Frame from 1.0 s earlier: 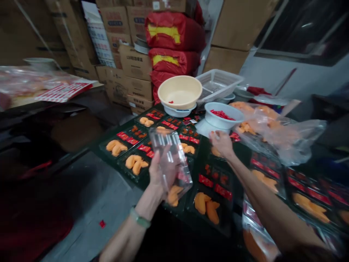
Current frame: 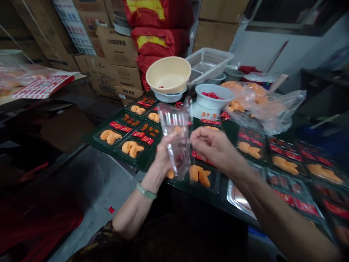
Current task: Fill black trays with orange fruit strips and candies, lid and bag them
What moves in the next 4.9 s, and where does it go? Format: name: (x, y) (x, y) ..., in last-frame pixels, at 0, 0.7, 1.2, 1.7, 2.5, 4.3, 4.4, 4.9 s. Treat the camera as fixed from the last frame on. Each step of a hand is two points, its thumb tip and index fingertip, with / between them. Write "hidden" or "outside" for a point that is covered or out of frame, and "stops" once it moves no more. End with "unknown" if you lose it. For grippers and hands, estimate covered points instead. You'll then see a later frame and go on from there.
stack of clear plastic lids: (174, 140) (155, 129) (145, 133) (143, 136) (121, 144) (166, 155) (163, 152) (154, 143)
clear plastic lid: (189, 131) (205, 165) (205, 162) (208, 165) (215, 164) (210, 170) stops
clear plastic lid: hidden hidden hidden hidden hidden (172, 164) (183, 153) (226, 139)
black tray of orange strips and candies: (204, 167) (204, 167) (204, 167) (208, 166) (214, 166) (209, 171) stops
left hand: (175, 133)/(178, 131) (158, 124)/(162, 119) (148, 131)/(154, 120) (146, 134)/(153, 124) (116, 135)/(131, 127) (160, 149)/(181, 139) (150, 144)/(171, 131) (150, 136)/(164, 125)
right hand: (190, 143)/(196, 146) (222, 169)/(232, 171) (182, 166)/(184, 154) (194, 163)/(204, 152) (191, 161)/(191, 150) (164, 160)/(171, 169) (178, 152)/(185, 160) (254, 131)/(263, 143)

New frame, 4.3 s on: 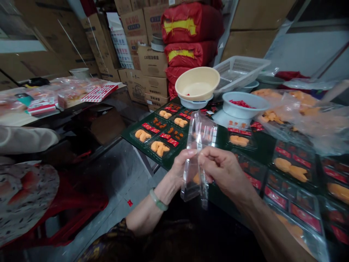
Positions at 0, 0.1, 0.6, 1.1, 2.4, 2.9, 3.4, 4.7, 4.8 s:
stack of clear plastic lids: (195, 156) (192, 153) (186, 144) (182, 120) (176, 113) (170, 112) hidden (196, 139) (195, 139)
clear plastic lid: (204, 164) (216, 155) (257, 149) (219, 127) (202, 126) (201, 128) (201, 129) (210, 130) (210, 130)
left hand: (192, 149)/(210, 144) (183, 143)/(200, 135) (185, 137)/(194, 129) (189, 116)/(186, 107) (182, 111)/(180, 105) (176, 110)/(174, 104) unknown
right hand: (197, 159)/(203, 168) (212, 154)/(218, 162) (301, 144)/(313, 160) (238, 122)/(244, 128) (211, 123)/(215, 125) unknown

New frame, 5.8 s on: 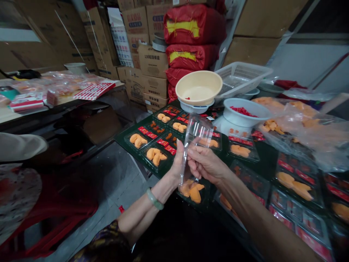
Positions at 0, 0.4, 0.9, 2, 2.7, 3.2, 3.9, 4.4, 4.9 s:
clear plastic lid: hidden hidden hidden (188, 168) (255, 194) (247, 189) stops
clear plastic lid: hidden hidden (311, 185) outside (315, 242) (246, 178) (124, 161) (168, 157) (173, 161)
black tray of orange strips and candies: (195, 184) (195, 184) (195, 184) (188, 169) (254, 195) (247, 191) stops
black tray of orange strips and candies: (163, 150) (163, 150) (163, 150) (163, 150) (163, 150) (163, 150) (162, 151) (172, 162) (175, 163)
left hand: (177, 139)/(204, 142) (203, 143)/(208, 143) unknown
right hand: (187, 150)/(191, 161) (192, 149)/(196, 153) outside outside unknown

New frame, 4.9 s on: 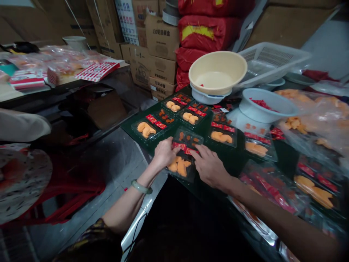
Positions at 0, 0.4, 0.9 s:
clear plastic lid: (184, 154) (183, 153) (193, 158)
left hand: (179, 148)/(176, 140) (175, 149)/(179, 140) (192, 157)/(190, 144)
right hand: (197, 161)/(191, 151) (191, 159)/(191, 148) (198, 166)/(203, 152)

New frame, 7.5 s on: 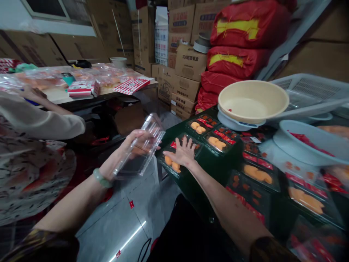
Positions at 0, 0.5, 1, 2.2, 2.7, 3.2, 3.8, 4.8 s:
stack of clear plastic lids: (140, 148) (147, 156) (174, 186) (188, 189) (203, 166) (169, 153) (165, 156) (168, 157)
clear plastic lid: (179, 154) (188, 158) hidden hidden (189, 156) stops
clear plastic lid: hidden hidden hidden hidden hidden (221, 138) (218, 139) (230, 146)
black tray of orange strips and candies: (220, 140) (220, 140) (220, 140) (220, 140) (220, 140) (220, 140) (218, 140) (230, 148)
left hand: (142, 133)/(157, 132) (138, 139)/(160, 136) (165, 155)/(175, 191) (187, 165)/(189, 166) (199, 145)/(205, 144) (159, 136)/(173, 126) (152, 138)/(168, 122) (153, 137)/(176, 125)
right hand: (165, 152)/(178, 139) (176, 153)/(187, 141) (162, 179)/(173, 182) (181, 180)/(186, 177) (215, 149)/(217, 137) (237, 131)/(239, 132) (209, 131)/(213, 125) (219, 144)/(226, 136)

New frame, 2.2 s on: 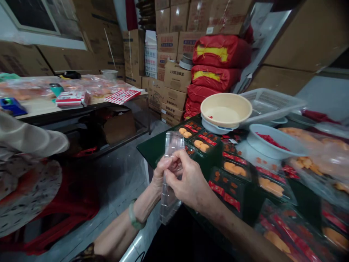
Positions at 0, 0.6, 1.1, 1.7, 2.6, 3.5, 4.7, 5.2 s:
stack of clear plastic lids: (172, 177) (186, 160) (158, 153) (154, 155) (157, 155) (175, 173) (169, 124) (171, 128)
clear plastic lid: hidden hidden (205, 141) (202, 142) (212, 148) stops
black tray of orange strips and candies: (205, 143) (205, 143) (205, 143) (202, 143) (212, 149) stops
left hand: (171, 158)/(174, 160) (182, 143)/(188, 143) (149, 138)/(161, 131) (143, 139)/(157, 127) (144, 139)/(164, 129) unknown
right hand: (167, 170)/(170, 167) (194, 146)/(194, 136) (218, 134)/(219, 135) (194, 135)/(198, 130) (203, 146)/(209, 139) (166, 162)/(172, 167) unknown

